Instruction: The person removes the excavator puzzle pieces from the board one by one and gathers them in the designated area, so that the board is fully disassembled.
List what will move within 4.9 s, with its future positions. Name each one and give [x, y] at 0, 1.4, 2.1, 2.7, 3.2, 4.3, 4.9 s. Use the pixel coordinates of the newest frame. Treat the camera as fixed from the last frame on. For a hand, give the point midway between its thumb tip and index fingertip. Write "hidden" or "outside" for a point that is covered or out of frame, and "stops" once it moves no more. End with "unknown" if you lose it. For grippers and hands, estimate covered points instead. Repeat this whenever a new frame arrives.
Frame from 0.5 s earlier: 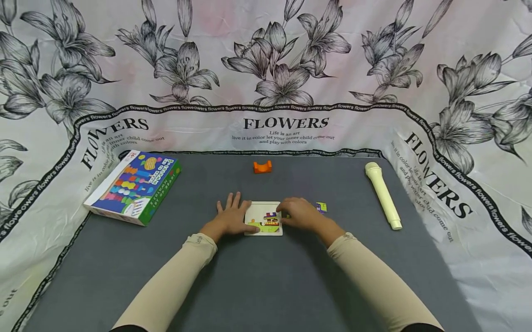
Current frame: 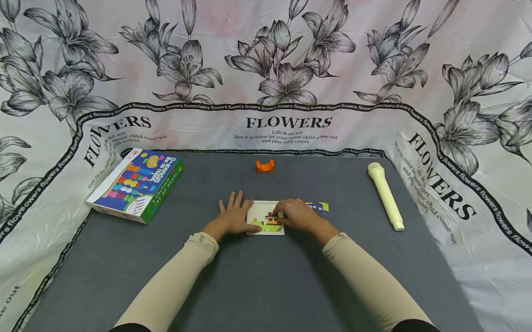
purple and red puzzle piece: [273, 217] hidden [324, 222] stops
green corner puzzle piece: [255, 224] [255, 224] [253, 225] [254, 225] [256, 223] [274, 219] [294, 233]
right hand: [279, 218] [304, 217] [259, 223] [258, 216] [259, 215] [278, 212] [297, 227]

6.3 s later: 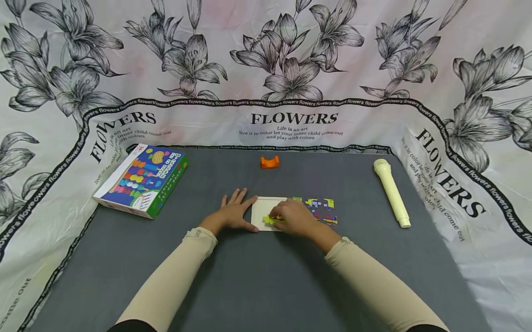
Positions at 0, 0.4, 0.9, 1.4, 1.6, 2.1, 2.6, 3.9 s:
yellow-green edge puzzle piece: [269, 220] [314, 226] [316, 233] [315, 233] [312, 232] hidden hidden [311, 231]
green and orange corner puzzle piece: [280, 222] [280, 222] [280, 222] [280, 222] [280, 222] [280, 221] [278, 218] [323, 227]
right hand: [276, 220] [318, 228] [322, 236] [320, 236] [312, 230] [284, 221] [282, 220] [327, 228]

